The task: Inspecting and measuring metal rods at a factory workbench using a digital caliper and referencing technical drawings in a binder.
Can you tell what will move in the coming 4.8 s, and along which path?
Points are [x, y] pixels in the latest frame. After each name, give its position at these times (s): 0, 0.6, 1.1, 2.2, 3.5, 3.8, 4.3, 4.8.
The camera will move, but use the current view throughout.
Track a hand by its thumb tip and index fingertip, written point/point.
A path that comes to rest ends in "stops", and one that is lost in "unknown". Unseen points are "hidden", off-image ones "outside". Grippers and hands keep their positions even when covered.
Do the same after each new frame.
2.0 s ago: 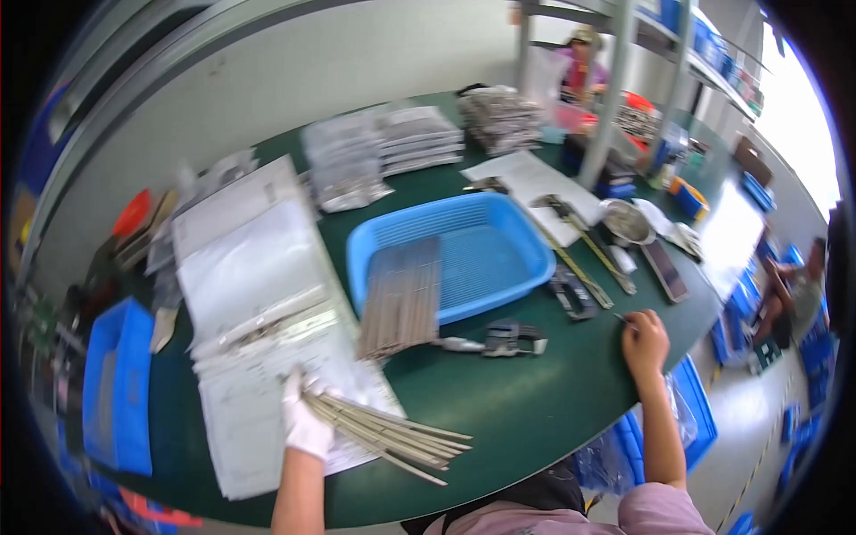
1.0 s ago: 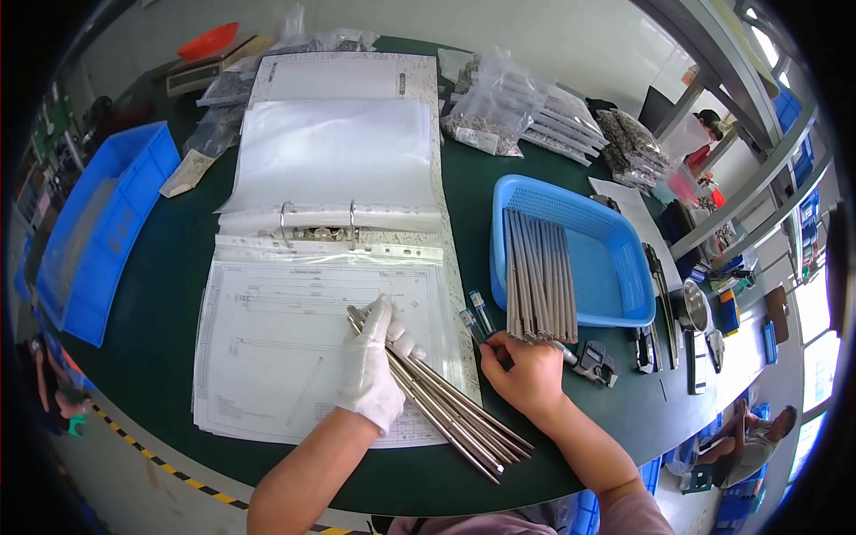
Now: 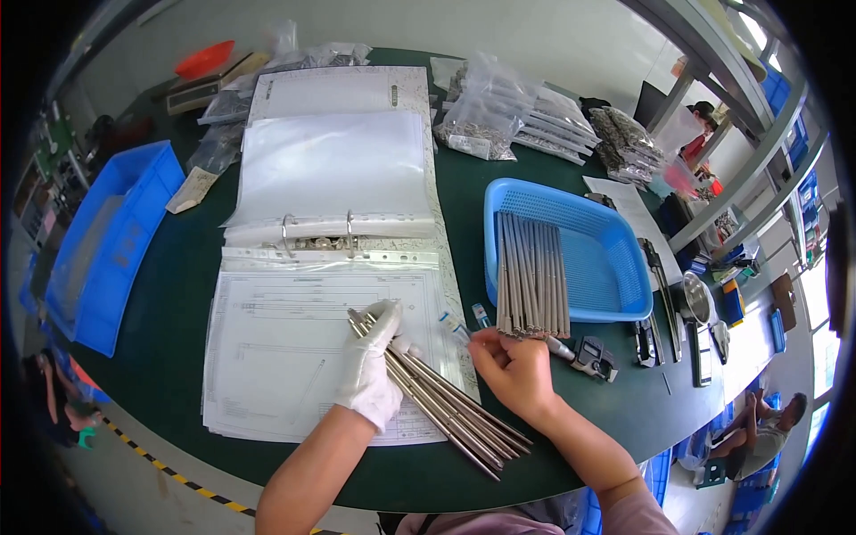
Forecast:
bundle of steel rods: [435, 395] [431, 394] [425, 392] [426, 395] [424, 394] [427, 392] [413, 393] [600, 469]
clear plastic gauge tube: [460, 333] [397, 308] [382, 305] [396, 308] [393, 310] [426, 327] [480, 354] [480, 354]
small tube cap with blue label: [447, 320] [390, 294] [378, 284] [420, 257] hidden [475, 268] stops
left hand: [391, 303]/[390, 313] [390, 309]/[402, 309] [373, 306]/[389, 310] [377, 303]/[390, 308] [387, 312]/[388, 301] [391, 313]/[390, 304] [376, 307]/[374, 302] [597, 468]/[591, 456]
right hand: [473, 351]/[478, 341] [407, 296]/[411, 291] [376, 279]/[358, 298] [404, 260]/[403, 269] [436, 337]/[441, 306] [421, 315]/[427, 294] [457, 426]/[448, 424] [584, 398]/[588, 395]

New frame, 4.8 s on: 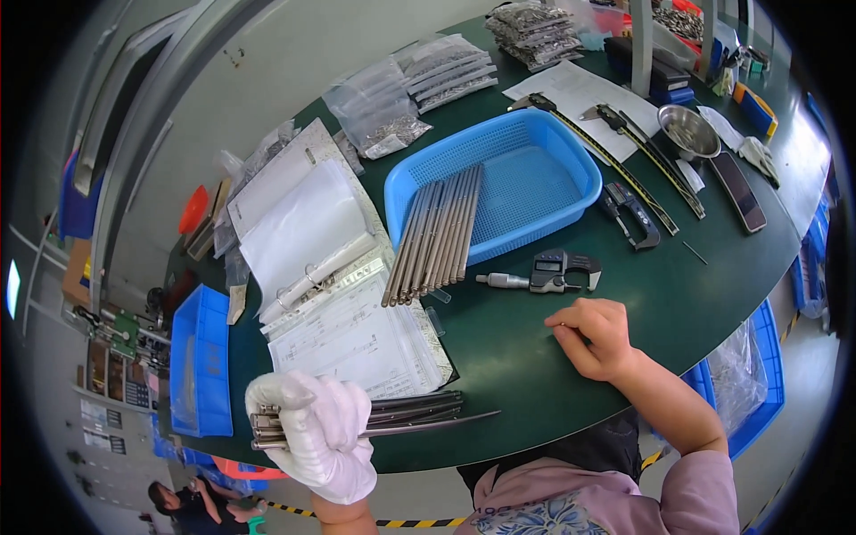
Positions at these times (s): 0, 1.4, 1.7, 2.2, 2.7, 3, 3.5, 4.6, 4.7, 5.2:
bundle of steel rods: [374, 417] [423, 360] [440, 354] [455, 348] stops
thin metal pin gauge: hidden [551, 335] [486, 364] [448, 362] [445, 369] [441, 362] [440, 365] [441, 377] stops
left hand: [294, 404]/[305, 398] [386, 330]/[395, 317] [396, 333]/[403, 319] [399, 331]/[403, 319] [402, 331]/[406, 317] [400, 332]/[407, 317] stops
right hand: [560, 325]/[556, 322] [559, 339]/[564, 336] [497, 364]/[495, 359] [462, 363]/[450, 362] [456, 365]/[445, 360] [454, 357]/[445, 357] [453, 362]/[444, 362] [450, 375]/[441, 373] stops

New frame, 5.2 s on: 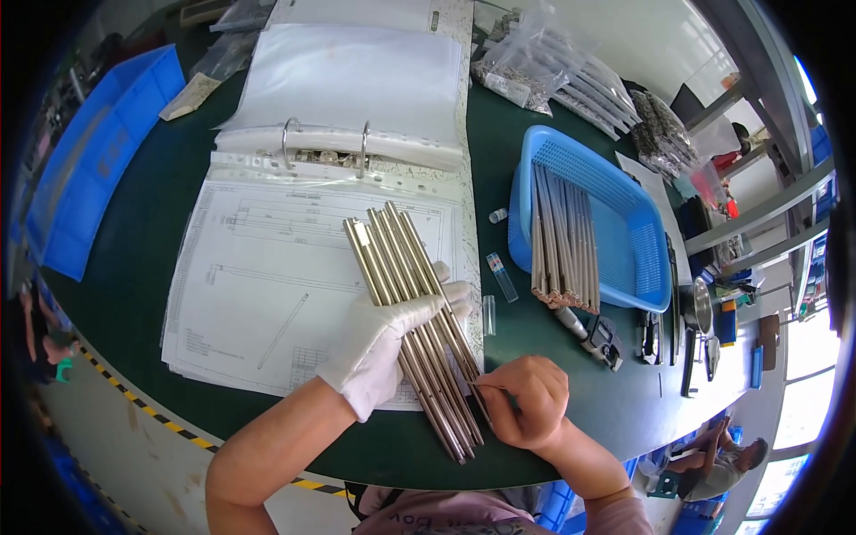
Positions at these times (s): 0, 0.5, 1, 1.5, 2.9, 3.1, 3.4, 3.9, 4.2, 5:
bundle of steel rods: [415, 329] [412, 331] [403, 340] [516, 261] hidden hidden [525, 187] stops
single steel rod: hidden hidden hidden hidden hidden hidden [624, 263] [503, 366] [481, 365] [489, 386]
thin metal pin gauge: [472, 384] [466, 378] [486, 367] hidden hidden hidden hidden hidden [534, 405] [509, 392]
left hand: [438, 300]/[440, 275] [431, 304]/[436, 272] [373, 256]/[387, 273] [566, 154]/[557, 175] unknown
right hand: [483, 381]/[489, 378] [479, 377]/[484, 375] [497, 361]/[505, 361] [578, 355]/[587, 353] [558, 277]/[554, 278] [562, 290]/[559, 294] [610, 331]/[614, 329] [554, 381]/[552, 378] [543, 401]/[551, 401] [525, 389]/[522, 385]

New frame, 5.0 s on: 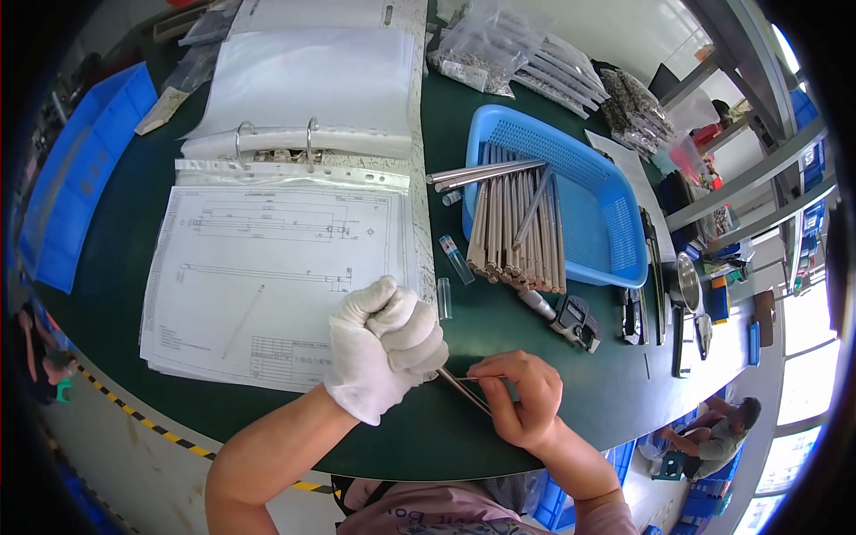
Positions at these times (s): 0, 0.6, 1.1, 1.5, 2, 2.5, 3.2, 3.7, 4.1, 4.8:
single steel rod: [441, 372] [439, 370] [440, 371] [441, 372] [453, 365] [451, 356] [447, 353] [446, 355] [453, 360] [456, 365]
thin metal pin gauge: [471, 379] [463, 386] [493, 413] [503, 399] [514, 382] [475, 373] hidden hidden [505, 405] [502, 388]
left hand: [382, 274]/[372, 334] [385, 270]/[371, 331] [378, 259]/[364, 323] [377, 261]/[363, 324] [383, 266]/[390, 312] [392, 267]/[421, 309] [391, 262]/[405, 309] [390, 260]/[403, 305] [384, 255]/[397, 305] [377, 250]/[380, 298]
right hand: [488, 375]/[484, 371] [484, 389]/[488, 385] [505, 413]/[510, 410] [499, 421]/[503, 417] [530, 380]/[527, 378] [494, 378]/[494, 371] [477, 378]/[482, 375] [502, 384]/[507, 381] [516, 402]/[519, 401] [520, 386]/[525, 383]

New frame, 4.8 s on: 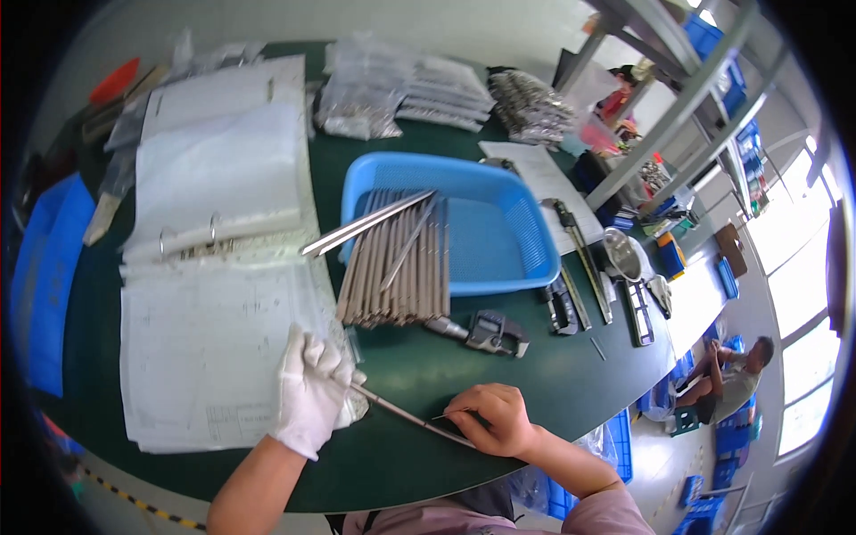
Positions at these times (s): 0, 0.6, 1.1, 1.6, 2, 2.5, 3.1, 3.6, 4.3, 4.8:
single steel rod: [388, 405] [547, 306] [513, 248] stops
single steel rod: hidden hidden hidden hidden hidden [469, 246] [492, 340] [381, 401] stops
thin metal pin gauge: [440, 416] hidden hidden hidden hidden hidden hidden [456, 426] hidden hidden
left hand: [292, 323]/[304, 363] [555, 385]/[494, 389] [560, 308]/[550, 296] [497, 295]/[503, 246] [417, 319]/[418, 313] [488, 244]/[493, 234] [396, 161]/[424, 227] [286, 341]/[318, 362] [303, 333]/[332, 350] [313, 334]/[336, 349]
right hand: [458, 410]/[460, 406] [527, 315]/[534, 313] [587, 307]/[593, 306] [588, 310]/[594, 310] [575, 314]/[583, 313] [571, 312]/[579, 311] [559, 323]/[567, 318] [446, 425]/[453, 422] [443, 430]/[450, 428] [447, 433]/[449, 432]

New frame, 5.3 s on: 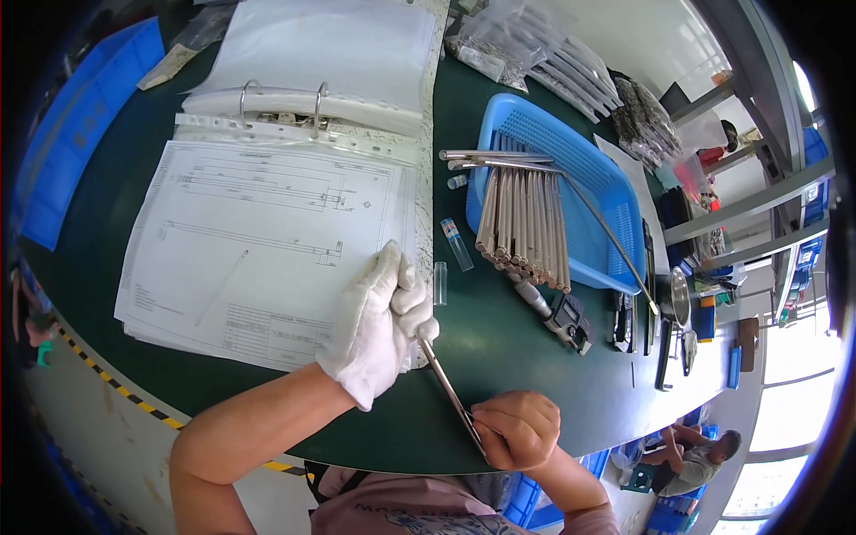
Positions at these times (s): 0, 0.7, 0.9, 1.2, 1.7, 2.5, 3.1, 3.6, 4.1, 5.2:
single steel rod: [436, 364] [429, 368] [429, 369] [430, 368] [428, 366] [422, 368] [423, 372] [423, 369] [423, 372] [415, 371]
thin metal pin gauge: [468, 413] [467, 419] [470, 391] [451, 368] [444, 367] [448, 374] [442, 375] [435, 376] [465, 413] [453, 434]
left hand: [388, 238]/[403, 280] [379, 230]/[391, 285] [383, 233]/[397, 283] [387, 235]/[403, 282] [386, 235]/[403, 282] [391, 240]/[364, 299] [396, 244]/[369, 295] [396, 242]/[370, 292] [395, 243]/[366, 292] [389, 245]/[362, 293]
right hand: [481, 416]/[484, 413] [477, 422]/[489, 424] [478, 396]/[494, 398] [459, 370]/[474, 372] [455, 373]/[465, 377] [467, 377]/[475, 380] [456, 383]/[467, 384] [444, 377]/[467, 389] [466, 413]/[490, 420] [456, 433]/[481, 444]

